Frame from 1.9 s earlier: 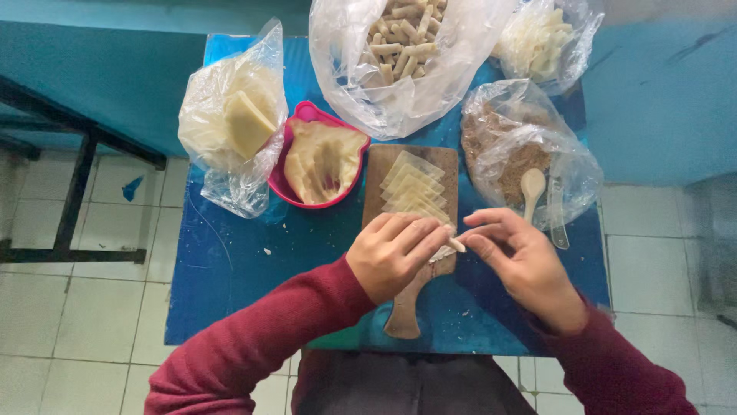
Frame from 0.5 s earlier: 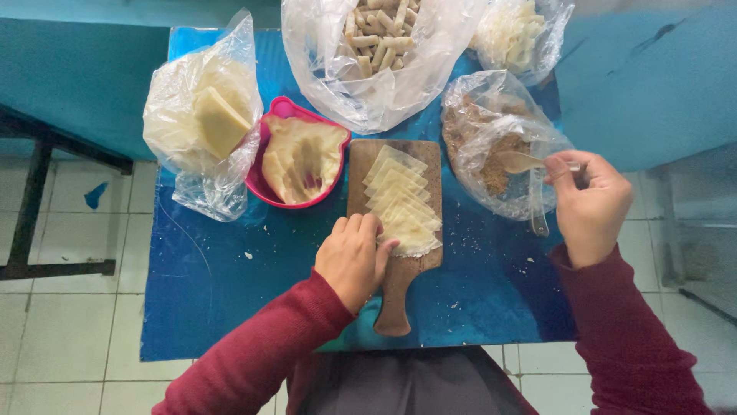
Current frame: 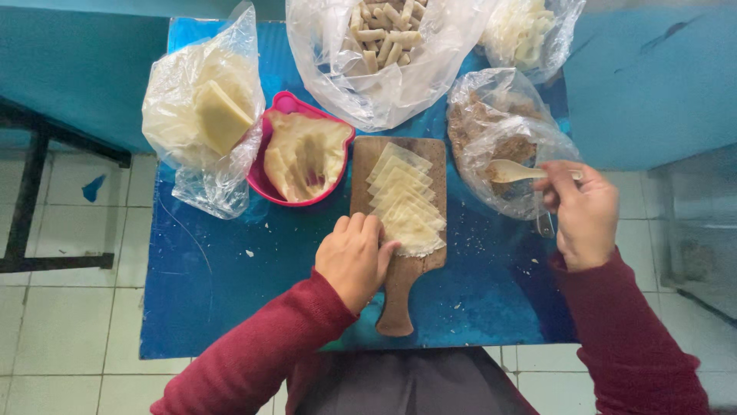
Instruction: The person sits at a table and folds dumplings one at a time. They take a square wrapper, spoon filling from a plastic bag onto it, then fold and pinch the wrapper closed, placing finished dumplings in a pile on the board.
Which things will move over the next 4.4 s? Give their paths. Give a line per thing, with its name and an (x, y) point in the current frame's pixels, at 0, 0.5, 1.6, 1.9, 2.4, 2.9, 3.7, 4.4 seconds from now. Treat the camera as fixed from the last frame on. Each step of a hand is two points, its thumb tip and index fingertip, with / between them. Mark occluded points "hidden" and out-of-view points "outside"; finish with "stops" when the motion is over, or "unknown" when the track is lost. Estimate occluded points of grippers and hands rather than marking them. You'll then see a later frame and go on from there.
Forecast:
cream plastic spoon: (524, 173) (473, 213) (509, 195) stops
left hand: (396, 245)/(378, 238) (395, 246)/(383, 240) (395, 249)/(407, 228) (395, 248)/(408, 224) (397, 252)/(410, 229) (399, 259)/(407, 237) (411, 266)/(398, 242) (397, 241)/(395, 233)
right hand: (554, 165)/(549, 167) (513, 205)/(503, 206) (492, 240)/(504, 211) (436, 249)/(444, 239) (431, 241)/(432, 230) (433, 241)/(438, 227) (429, 252)/(422, 235) (422, 241)/(420, 223)

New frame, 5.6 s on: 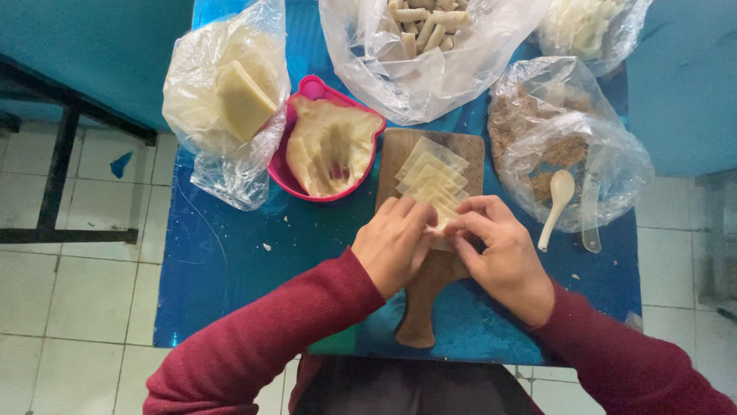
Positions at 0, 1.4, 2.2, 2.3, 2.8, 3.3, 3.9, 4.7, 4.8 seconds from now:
cream plastic spoon: (558, 202) (558, 202) (558, 202) (558, 202) (558, 202) (558, 202) (558, 202) (604, 179) (603, 180)
square dumpling wrapper: (439, 232) (442, 227) (444, 221) (443, 221) (441, 215) (435, 206) (462, 228) hidden hidden
left hand: (429, 236)/(429, 226) (419, 235)/(431, 226) (422, 238)/(429, 222) (421, 238)/(430, 222) (422, 232)/(429, 217) (425, 229)/(424, 203) (443, 234)/(454, 217) (438, 228)/(425, 223) (432, 246)/(421, 231)
right hand: (454, 238)/(453, 228) (449, 233)/(459, 223) (452, 225)/(452, 216) (453, 225)/(449, 218) (455, 222)/(447, 211) (450, 214)/(444, 199) (474, 223)/(469, 206) (600, 188)/(604, 181) (632, 178)/(626, 179)

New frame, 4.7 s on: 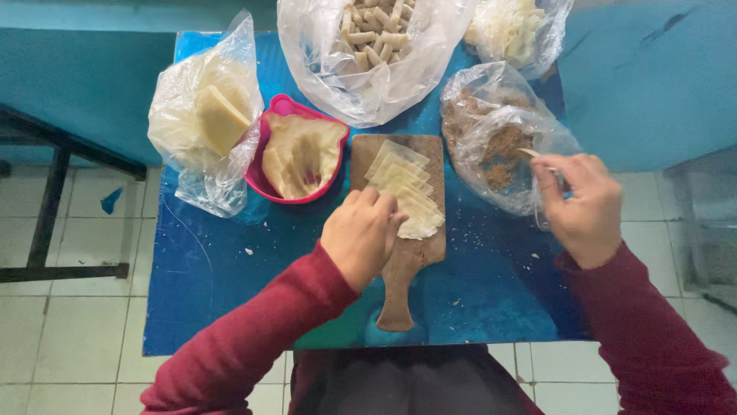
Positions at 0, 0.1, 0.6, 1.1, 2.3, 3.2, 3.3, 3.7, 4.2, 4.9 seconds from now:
cream plastic spoon: (541, 160) (542, 162) (509, 173) (525, 179) (499, 188) stops
left hand: (402, 217)/(390, 213) (398, 235)/(387, 221) (396, 230)/(380, 221) (393, 230)/(377, 219) (383, 243)/(394, 221) (389, 232)/(395, 217) (388, 237)/(393, 219) (388, 243)/(393, 219) (396, 225)/(398, 209) (378, 241)/(397, 218)
right hand: (537, 168)/(540, 161) (562, 156)/(559, 159) (548, 165)/(538, 166) (578, 177)/(565, 175) (482, 230)/(496, 203) (425, 227)/(429, 219) (434, 225)/(435, 219) (423, 224)/(427, 216) (426, 213)/(430, 206) (431, 225)/(425, 211)

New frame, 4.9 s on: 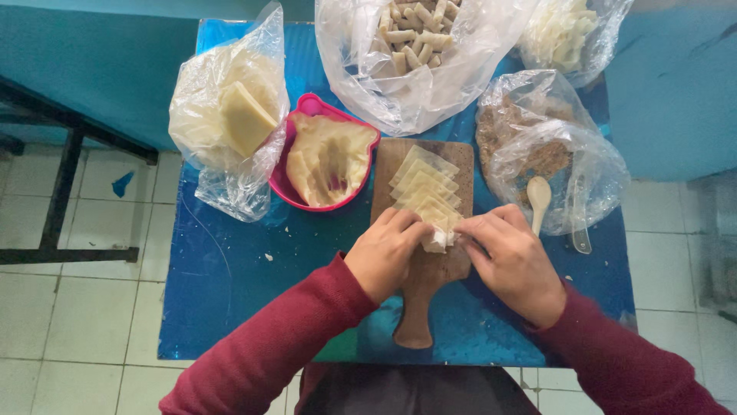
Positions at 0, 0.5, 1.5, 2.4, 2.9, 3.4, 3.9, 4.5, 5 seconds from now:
left hand: (406, 255)/(428, 234) (422, 258)/(428, 228) (426, 228)/(422, 224) (425, 224)/(421, 224) (430, 253)/(424, 237) (428, 241)/(428, 232) (422, 241)/(425, 233) (415, 240)/(423, 231) (424, 237)/(423, 227)
right hand: (464, 244)/(459, 228) (453, 228)/(452, 221) (452, 246)/(450, 234) (464, 263)/(446, 243) (450, 243)/(448, 228) (445, 233)/(443, 208) (446, 229)/(447, 223) (447, 243)/(444, 232) (449, 235)/(445, 226)

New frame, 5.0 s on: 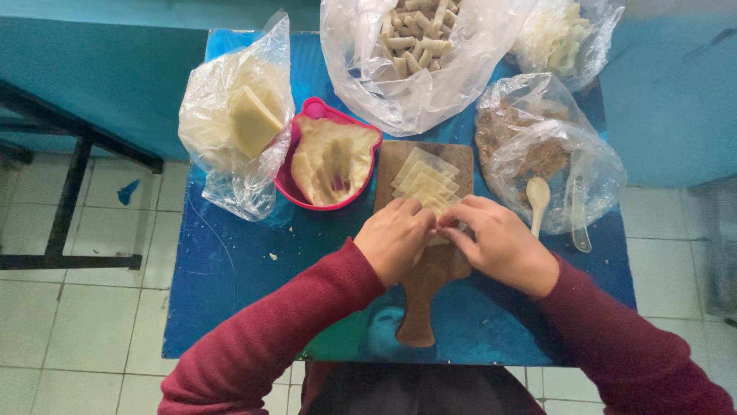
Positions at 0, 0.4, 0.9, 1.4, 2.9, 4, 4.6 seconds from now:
square dumpling wrapper: (438, 227) (437, 225) (440, 224) (438, 223) (431, 216) (434, 212) (424, 210)
left hand: (426, 237)/(425, 227) (422, 237)/(425, 227) (430, 223)/(426, 222) (420, 230)/(426, 216) (422, 219)/(421, 213) (413, 233)/(425, 211) (420, 225)/(419, 203)
right hand: (451, 234)/(447, 225) (449, 229)/(444, 222) (451, 237)/(448, 214) (449, 223)/(450, 215) (443, 221)/(441, 216) (445, 224)/(445, 213) (450, 222)/(434, 207)

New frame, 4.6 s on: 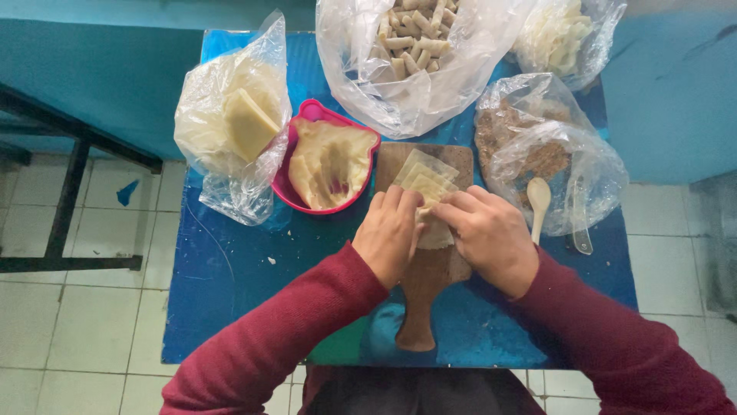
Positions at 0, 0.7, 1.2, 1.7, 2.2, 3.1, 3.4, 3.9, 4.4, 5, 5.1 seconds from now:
cream plastic spoon: (539, 207) (539, 207) (552, 219) (555, 213) (572, 170) (535, 196) (472, 217) (458, 234) (548, 202) stops
square dumpling wrapper: (424, 212) (441, 199) (453, 59) hidden hidden hidden hidden hidden hidden hidden hidden
left hand: (419, 227)/(419, 205) (435, 222)/(433, 174) (425, 90)/(447, 53) (426, 206)/(415, 197) (437, 260)/(431, 246) (417, 229)/(402, 224) (417, 229)/(410, 223) (419, 229)/(418, 212) (423, 230)/(431, 209) (426, 234)/(433, 213) (426, 234)/(433, 215)
right hand: (451, 225)/(434, 210) (460, 196)/(458, 178) (524, 241)/(535, 218) (554, 236)/(564, 219) (587, 165)/(582, 161) (591, 199)/(574, 194) (505, 222)/(492, 215) (502, 275)/(475, 252) (507, 250)/(528, 206) (454, 228)/(458, 220) (453, 224)/(458, 215)

